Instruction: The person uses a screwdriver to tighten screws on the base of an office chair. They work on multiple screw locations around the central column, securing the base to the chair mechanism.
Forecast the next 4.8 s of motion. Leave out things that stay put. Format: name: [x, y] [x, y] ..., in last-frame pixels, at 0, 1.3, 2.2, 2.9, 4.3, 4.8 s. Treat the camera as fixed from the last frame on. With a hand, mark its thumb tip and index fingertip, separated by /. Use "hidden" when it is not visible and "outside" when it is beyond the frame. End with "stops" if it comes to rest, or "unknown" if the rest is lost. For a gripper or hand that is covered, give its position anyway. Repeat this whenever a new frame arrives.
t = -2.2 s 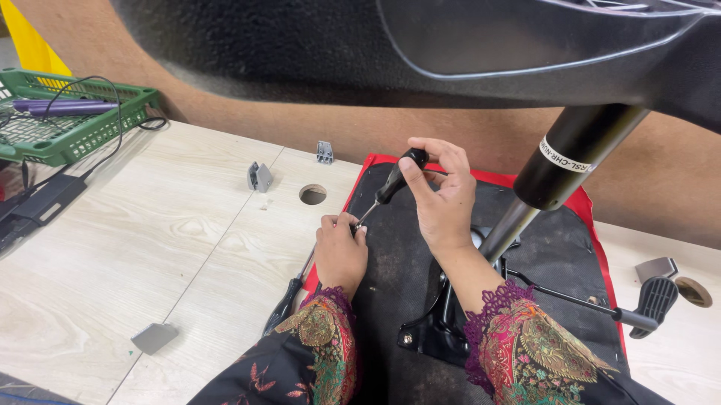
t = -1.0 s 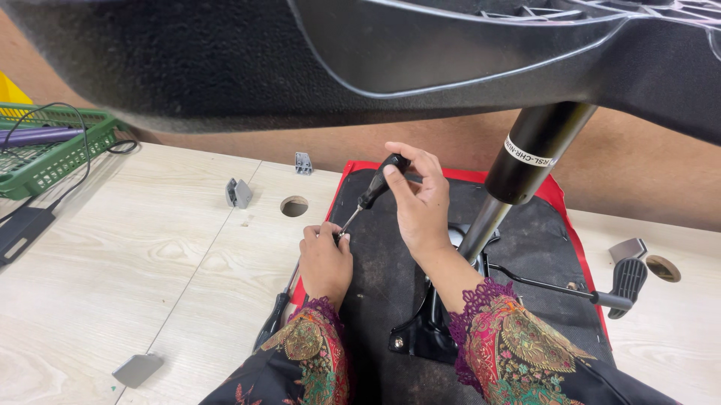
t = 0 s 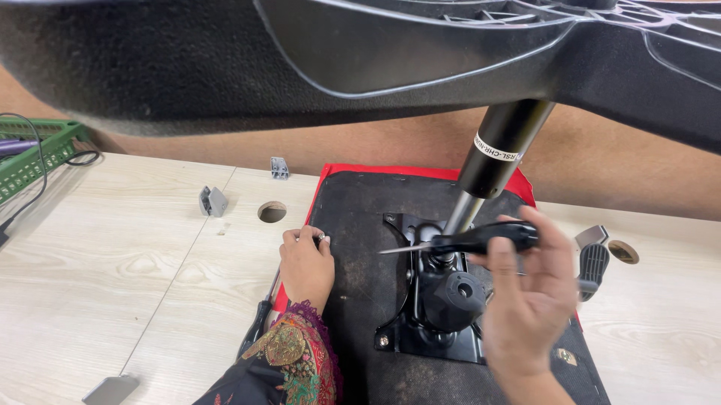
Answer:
black-handled screwdriver: [464, 241] [556, 300] [498, 309] [534, 299] [521, 280] [521, 279]
right hand: [500, 242]/[522, 214] [575, 326]/[604, 325] [480, 314]/[499, 300] [532, 321]/[556, 318] [521, 297]/[534, 294] [523, 296]/[532, 296]

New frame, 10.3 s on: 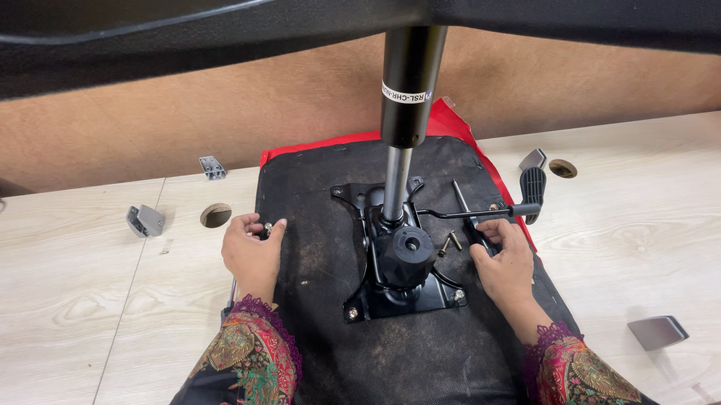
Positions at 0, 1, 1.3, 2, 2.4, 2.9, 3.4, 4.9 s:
right hand: [477, 246]/[482, 229] [476, 247]/[480, 230] [476, 246]/[480, 229] [478, 235]/[492, 215] [402, 209]/[409, 190] [388, 200]/[386, 182] stops

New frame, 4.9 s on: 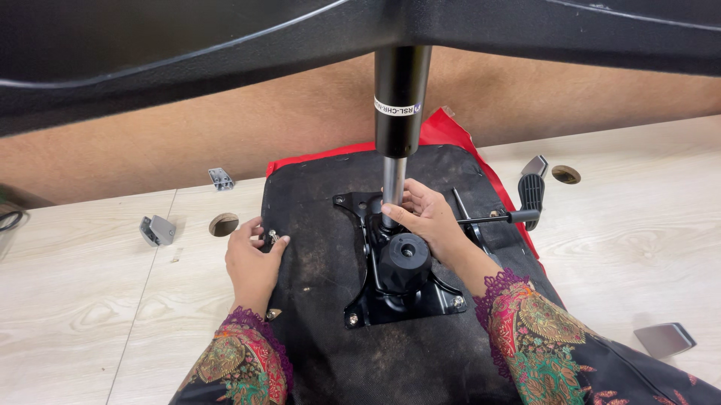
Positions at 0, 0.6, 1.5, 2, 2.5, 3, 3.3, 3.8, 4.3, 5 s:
metal bolt: [273, 234] [272, 234] [273, 234] [274, 234] [274, 231] [279, 224] [349, 216] [412, 227] [456, 250] [451, 256]
left hand: [284, 239]/[260, 221] [283, 232]/[263, 231] [276, 237]/[274, 227] [283, 236]/[268, 229] [277, 235]/[275, 234] [285, 223]/[279, 229] [349, 224]/[343, 219] [405, 231]/[410, 214] [347, 265]/[345, 255] [349, 274]/[348, 268]
right hand: [385, 208]/[384, 197] [387, 208]/[385, 196] [387, 208]/[386, 194] [389, 208]/[386, 194] [387, 208]/[385, 193] [389, 210]/[386, 192] [415, 199]/[420, 188] [427, 235]/[432, 221] [460, 258]/[464, 250] [476, 263]/[483, 248]

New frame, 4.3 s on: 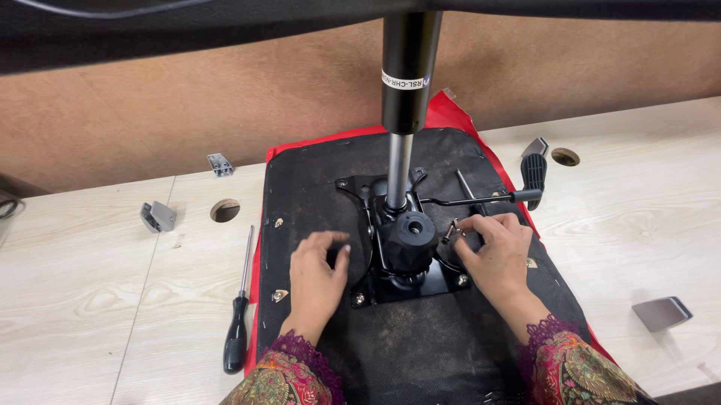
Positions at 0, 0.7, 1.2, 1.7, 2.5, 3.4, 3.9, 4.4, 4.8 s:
black-handled screwdriver: [478, 209] [478, 209] [478, 221] [478, 228] [505, 220] [424, 179] [278, 254] [258, 260] [250, 262]
left hand: [346, 247]/[344, 238] [348, 257]/[346, 250] [348, 257]/[346, 253] [347, 254]/[345, 251] [348, 255]/[345, 253] [305, 288]/[271, 267] [284, 297]/[270, 295] stops
right hand: [457, 238]/[461, 230] [473, 243]/[479, 228] [487, 243]/[491, 223] [489, 250]/[500, 231] [516, 214]/[536, 202] [431, 188]/[458, 140] [294, 253]/[302, 197] [276, 261]/[273, 208] [274, 261]/[271, 208]

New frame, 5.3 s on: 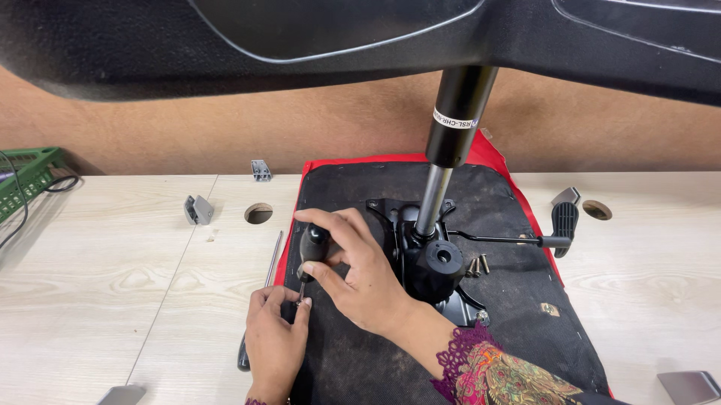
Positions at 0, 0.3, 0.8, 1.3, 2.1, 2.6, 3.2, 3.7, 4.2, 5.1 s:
black-handled screwdriver: [309, 260] [301, 257] [292, 262] [295, 261] [300, 271] [298, 295] [304, 292] [303, 294] [290, 281] [287, 277]
right hand: [309, 266]/[297, 216] [305, 259]/[290, 215] [283, 248]/[272, 221] [288, 247]/[277, 219] [302, 248]/[286, 225] [288, 270]/[277, 249] [292, 273]/[295, 240] [302, 271]/[284, 245] [279, 286]/[267, 263] [271, 277]/[264, 256]

